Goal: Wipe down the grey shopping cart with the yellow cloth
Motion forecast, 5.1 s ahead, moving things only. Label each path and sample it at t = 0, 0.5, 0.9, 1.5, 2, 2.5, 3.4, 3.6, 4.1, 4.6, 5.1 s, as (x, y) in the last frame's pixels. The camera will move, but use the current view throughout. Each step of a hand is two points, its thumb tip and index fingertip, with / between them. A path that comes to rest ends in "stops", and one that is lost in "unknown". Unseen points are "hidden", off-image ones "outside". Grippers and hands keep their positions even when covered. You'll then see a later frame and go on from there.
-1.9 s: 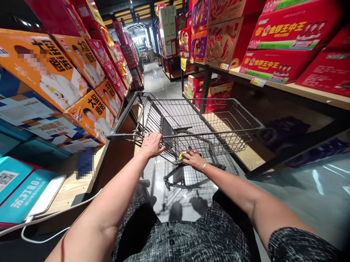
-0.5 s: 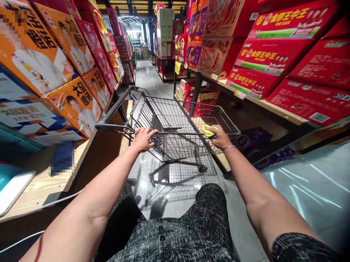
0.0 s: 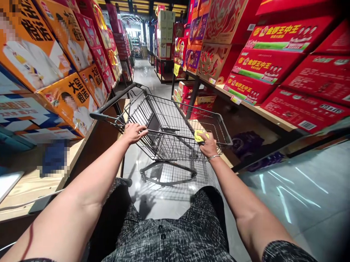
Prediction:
yellow cloth: (200, 136) (192, 143) (175, 140) (233, 145) (166, 141) (176, 148) (191, 160) (215, 157) (186, 155) (171, 170) (176, 177)
left hand: (147, 131)/(146, 130) (155, 137)/(149, 135) (163, 147)/(168, 138) (166, 147)/(168, 139) (162, 142)/(164, 137) (159, 132)/(157, 133) (165, 141)/(162, 135) (179, 151)/(181, 140) (180, 143)/(179, 142) (171, 142)/(166, 138) (176, 152)/(175, 148)
right hand: (200, 143)/(197, 135) (190, 149)/(188, 141) (178, 151)/(172, 140) (229, 153)/(230, 144) (170, 149)/(166, 147) unknown

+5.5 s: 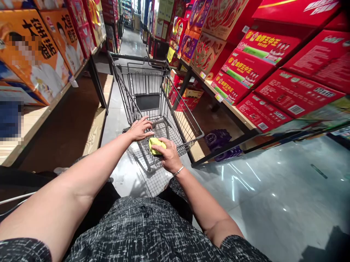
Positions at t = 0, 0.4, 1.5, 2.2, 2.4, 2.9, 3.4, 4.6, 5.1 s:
grey wire shopping cart: (154, 114) (154, 116) (151, 120) (151, 120) (150, 119) (147, 121) (144, 120) (144, 117) (141, 117)
yellow cloth: (156, 146) (192, 137) (127, 170) (143, 169) (145, 162) (138, 170) (137, 155) (118, 165) (140, 139)
left hand: (154, 133)/(152, 131) (149, 136)/(146, 135) (123, 132)/(127, 132) (143, 151)/(137, 148) (140, 150)/(133, 147) (136, 150)/(141, 142) (131, 142)/(130, 145) (113, 135)/(118, 131) (122, 137)/(129, 142)
right hand: (160, 154)/(152, 147) (192, 148)/(187, 138) (127, 176)/(126, 174) (145, 176)/(142, 176) (146, 171)/(141, 169) (138, 179)/(136, 178) (141, 165)/(132, 165) (122, 176)/(114, 177) (148, 142)/(138, 142)

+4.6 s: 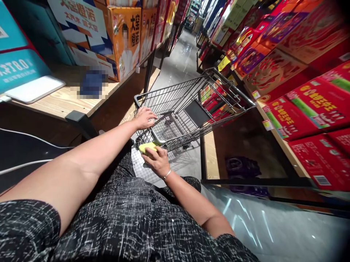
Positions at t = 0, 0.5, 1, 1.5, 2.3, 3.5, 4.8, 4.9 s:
grey wire shopping cart: (185, 116) (184, 115) (184, 117) (186, 115) (187, 116) (196, 130) (197, 137) (197, 135)
yellow cloth: (148, 148) (175, 134) (167, 132) (159, 146) (168, 135) (163, 124) (177, 142) (188, 138)
left hand: (153, 121)/(158, 120) (162, 126)/(164, 133) (158, 124)/(161, 130) (154, 126)/(156, 125) (148, 122)/(153, 115) (156, 116)/(155, 121) (157, 118)/(154, 119) (157, 118)/(155, 117)
right hand: (148, 159)/(142, 156) (180, 140)/(173, 136) (167, 141)/(163, 133) (162, 151)/(158, 150) (170, 140)/(164, 139) (162, 134)/(157, 131) (178, 151)/(173, 149) (189, 147)/(184, 143)

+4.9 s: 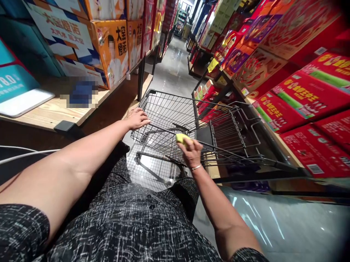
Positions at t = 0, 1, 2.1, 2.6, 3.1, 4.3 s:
grey wire shopping cart: (190, 135) (188, 133) (187, 129) (187, 127) (187, 129) (186, 125)
yellow cloth: (182, 138) (227, 145) (190, 137) (186, 145) (177, 152) (197, 148)
left hand: (149, 121)/(148, 121) (165, 128)/(165, 122) (174, 122)/(176, 121) (176, 122)/(177, 123) (173, 120)/(172, 121) (185, 137)/(188, 133)
right hand: (183, 147)/(178, 144) (223, 152)/(224, 145) (185, 146)/(181, 142) (186, 155)/(181, 152) (177, 160)/(174, 157) (191, 157)/(186, 151)

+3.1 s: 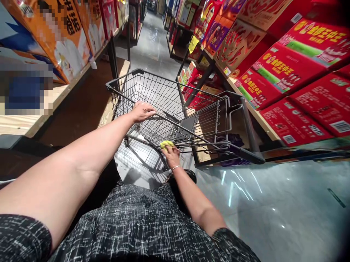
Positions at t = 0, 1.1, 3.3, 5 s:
grey wire shopping cart: (172, 120) (169, 116) (146, 115) hidden
yellow cloth: (166, 145) (184, 139) hidden (107, 145)
left hand: (155, 113)/(155, 114) (170, 130)/(173, 125) (115, 115)/(128, 125) unknown
right hand: (167, 153)/(163, 151) (179, 150)/(173, 145) unknown

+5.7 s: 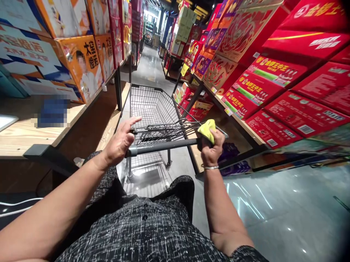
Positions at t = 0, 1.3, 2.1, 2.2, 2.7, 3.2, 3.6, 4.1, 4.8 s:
grey wire shopping cart: (157, 124) (159, 117) (148, 114) (148, 114) (149, 112) (153, 113) (158, 114) (166, 120) (167, 123)
yellow cloth: (207, 131) (204, 129) (168, 126) (162, 125) (171, 120) (170, 119) (164, 118) (172, 116) (172, 121)
left hand: (130, 133)/(138, 116) (140, 130)/(137, 110) (135, 113)/(132, 115) (132, 110)/(129, 111) (162, 125)/(163, 116) (168, 134)/(165, 128) (155, 127)/(155, 122) (130, 108)/(130, 108) (128, 95)/(121, 93)
right hand: (203, 138)/(208, 129) (203, 134)/(202, 123) (166, 137)/(167, 122) (159, 137)/(160, 122) (171, 129)/(173, 117) (172, 122)/(168, 119) (165, 122)/(163, 119) (175, 121)/(171, 115) (173, 125)/(172, 120)

